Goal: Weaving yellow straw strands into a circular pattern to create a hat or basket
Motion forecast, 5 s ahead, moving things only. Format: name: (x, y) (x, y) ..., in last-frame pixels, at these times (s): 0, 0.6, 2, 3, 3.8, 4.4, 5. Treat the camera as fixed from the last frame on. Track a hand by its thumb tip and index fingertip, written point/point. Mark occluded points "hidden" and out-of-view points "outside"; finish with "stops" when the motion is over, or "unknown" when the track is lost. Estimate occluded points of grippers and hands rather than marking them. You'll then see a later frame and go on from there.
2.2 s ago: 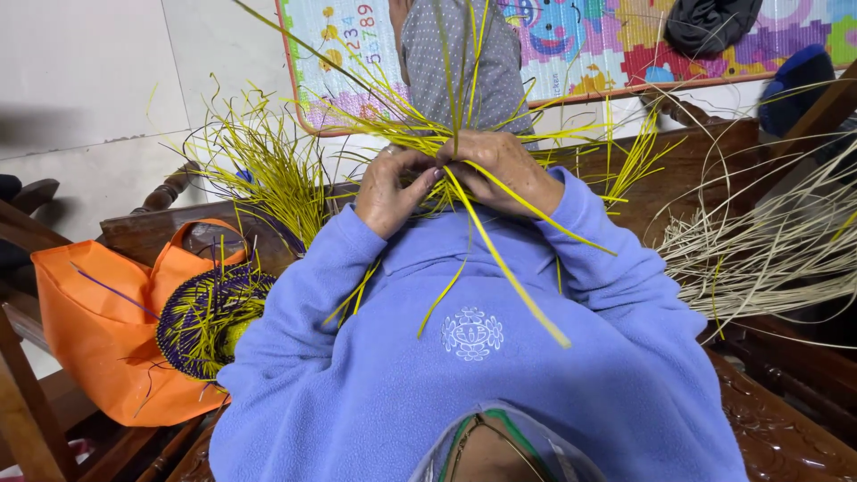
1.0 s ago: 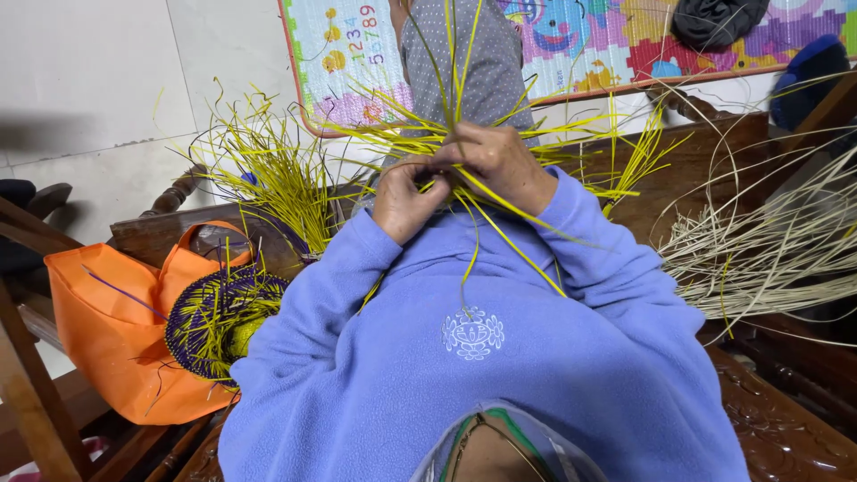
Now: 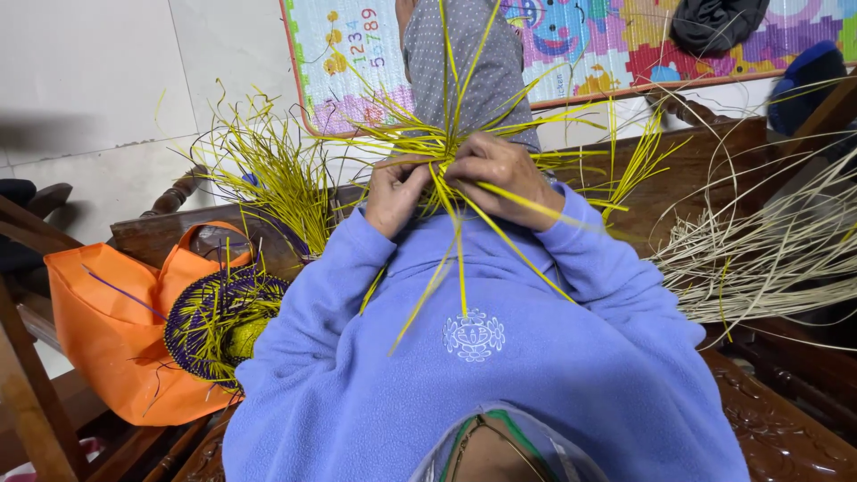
small yellow straw weaving with loose spokes: (446, 155) (451, 159) (452, 169) (459, 138) (469, 142) (456, 146) (454, 141)
left hand: (440, 168)/(445, 164) (443, 173)/(440, 167) (446, 185)/(443, 186) (456, 157)/(447, 150) (457, 157)/(448, 161) (442, 165)/(441, 159) (447, 163)/(446, 156)
right hand: (452, 180)/(448, 178) (458, 176)/(452, 179) (440, 219)/(444, 208) (464, 167)/(455, 146) (461, 202)/(453, 199) (474, 172)/(468, 156) (456, 161)/(454, 154)

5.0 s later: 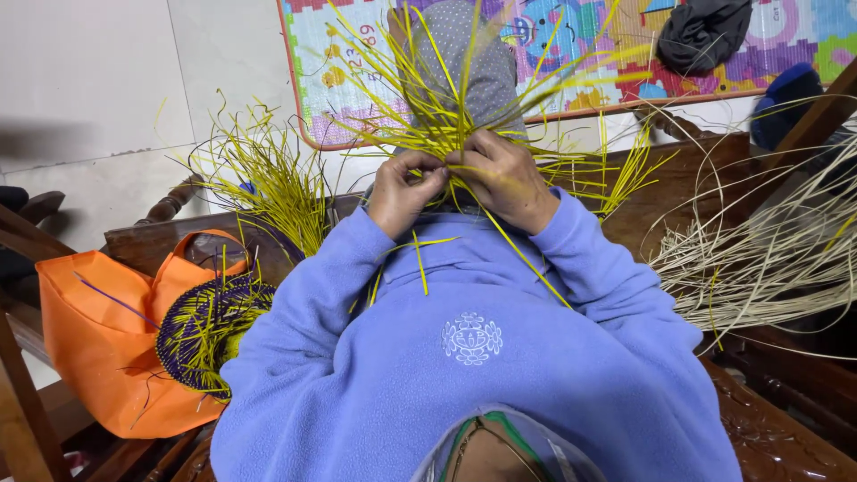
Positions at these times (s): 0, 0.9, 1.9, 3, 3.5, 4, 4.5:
small yellow straw weaving with loose spokes: (451, 151) (453, 148) (457, 146) (463, 148) (463, 148) (460, 148) (468, 155)
left hand: (444, 172)/(443, 166) (447, 164)/(450, 162) (455, 167)/(457, 163) (459, 160)/(459, 162) (457, 164)/(455, 163) (461, 170)/(464, 161) (466, 172)/(467, 158)
right hand: (453, 170)/(451, 163) (458, 168)/(463, 172) (460, 164)/(462, 158) (472, 174)/(476, 167) (477, 178)/(467, 182) (467, 171)/(455, 160) (413, 294)/(414, 292)

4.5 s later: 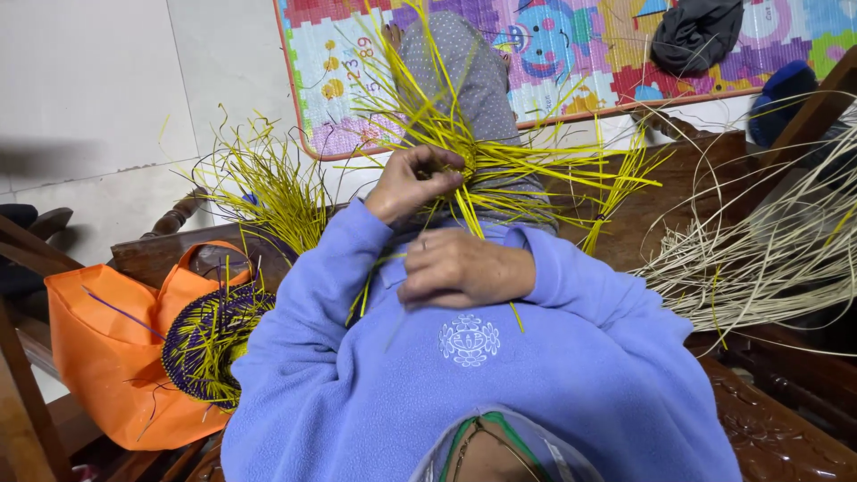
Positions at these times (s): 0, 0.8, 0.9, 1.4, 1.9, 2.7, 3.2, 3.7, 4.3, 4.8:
small yellow straw weaving with loose spokes: (462, 161) (447, 152) (445, 152) (444, 158) (448, 161) (450, 153) (455, 156) (458, 157) (456, 157) (451, 160)
left hand: (460, 177)/(461, 163) (442, 175)/(442, 175) (445, 176)/(444, 177) (440, 171)/(443, 161) (442, 176)/(447, 173) (449, 174)/(450, 176) (454, 175)/(459, 167) (460, 174)/(460, 167) (457, 176)/(458, 172) (449, 175)/(448, 179)
right hand: (408, 297)/(409, 295) (445, 166)/(446, 161) (444, 167)/(446, 162) (448, 170)/(444, 167) (453, 178)/(448, 181) (456, 166)/(449, 160) (464, 182)/(459, 175) (476, 170)/(466, 168) (463, 169)/(459, 161) (464, 170)/(463, 172)

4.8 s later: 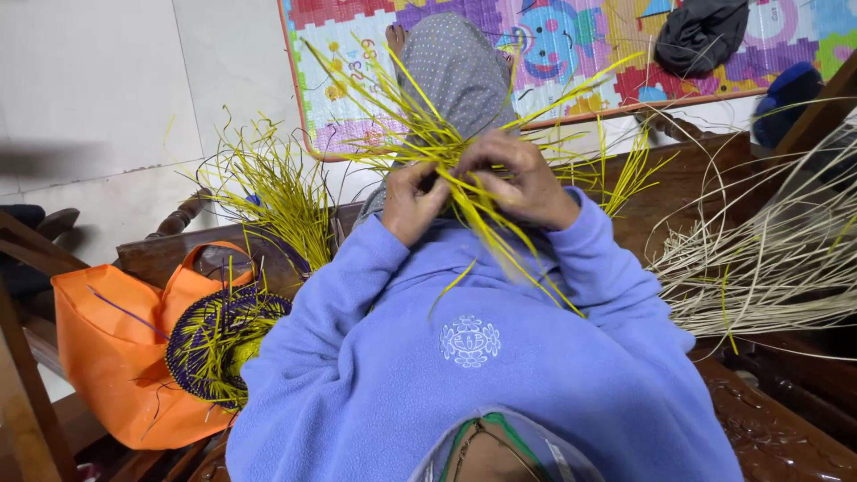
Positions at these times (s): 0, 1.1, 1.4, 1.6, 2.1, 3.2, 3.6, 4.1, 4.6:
small yellow straw weaving with loose spokes: (453, 161) (452, 167) (446, 160) (442, 152) (397, 158) (427, 204) (494, 191) stops
thin tied bundle of yellow straw: (612, 210) (612, 210) (612, 210) (612, 210) (612, 210) (612, 210) (612, 210) (643, 236) outside
left hand: (450, 175)/(449, 179) (452, 173)/(445, 181) (442, 168)/(432, 174) (438, 164)/(423, 182) (407, 165)/(393, 172) (363, 192)/(345, 177) (261, 172)/(259, 153) unknown
right hand: (465, 170)/(463, 172) (468, 163)/(480, 175) (464, 190)/(480, 153) (431, 223)/(448, 96) (478, 165)/(469, 155) (501, 214)/(492, 206) (643, 198)/(628, 188) (632, 210)/(632, 211) outside

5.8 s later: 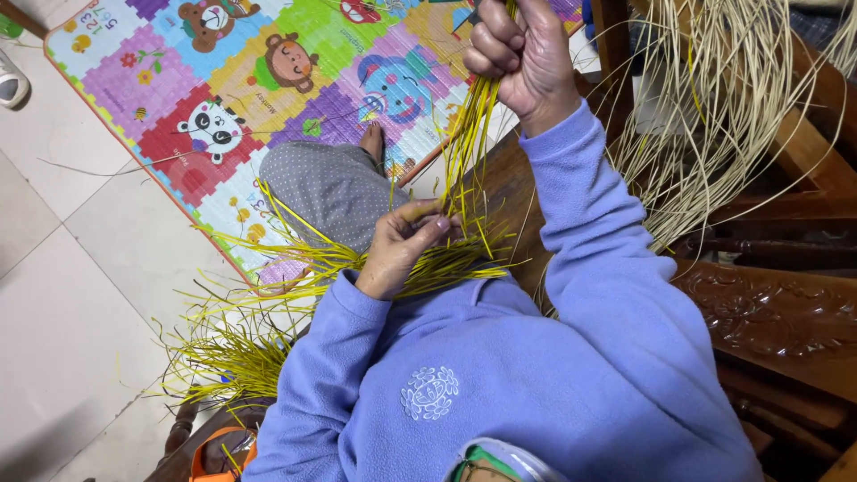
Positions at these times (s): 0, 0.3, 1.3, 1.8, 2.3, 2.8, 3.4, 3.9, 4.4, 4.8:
thin tied bundle of yellow straw: (495, 54) (499, 53) (521, 45) (507, 49) hidden hidden (399, 257) stops
single yellow straw strand: hidden hidden hidden hidden (454, 216) (377, 230) (359, 215) (371, 243) (364, 231) (333, 230)
left hand: (444, 225)/(447, 207) (447, 224)/(448, 203) (442, 213)/(452, 210) (437, 201)/(447, 171) (463, 233)/(474, 220) (360, 268)/(368, 266) (351, 268)/(355, 258) (381, 275)/(380, 270) (337, 317)/(341, 325) (234, 383)/(251, 384)
right hand: outside/(522, 33) outside/(533, 35) outside/(511, 6) outside/(527, 36) unknown

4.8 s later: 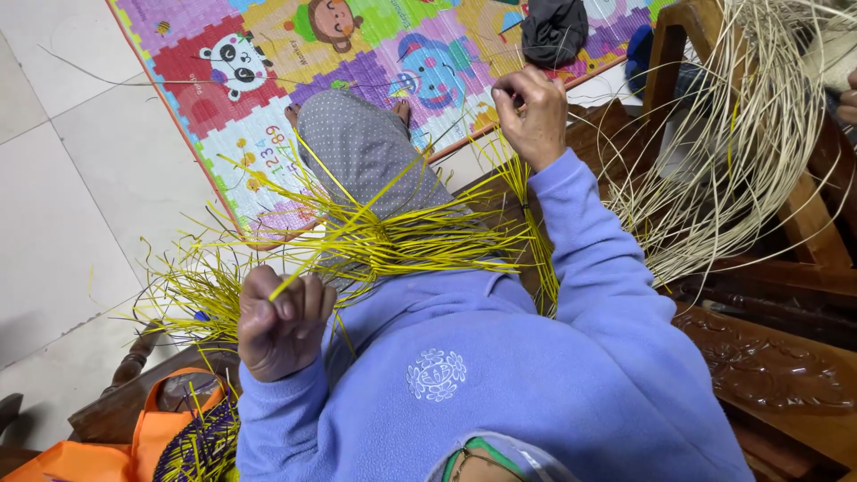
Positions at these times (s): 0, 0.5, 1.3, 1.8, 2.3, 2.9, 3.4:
single yellow straw strand: (388, 185) (377, 48) (417, 190) (336, 290) (458, 287) (455, 295) (464, 296)
left hand: (276, 310)/(287, 316) (379, 220)/(385, 216) (370, 280)/(370, 272) (243, 319)/(242, 312) (360, 263)/(357, 257) (359, 252)/(360, 254) (366, 257)/(364, 257)
right hand: (498, 90)/(495, 93) (411, 191)/(418, 187) (460, 106)/(470, 111) (377, 223)/(373, 220) (369, 247)/(373, 240) (370, 246)/(374, 243) (373, 252)/(374, 241)

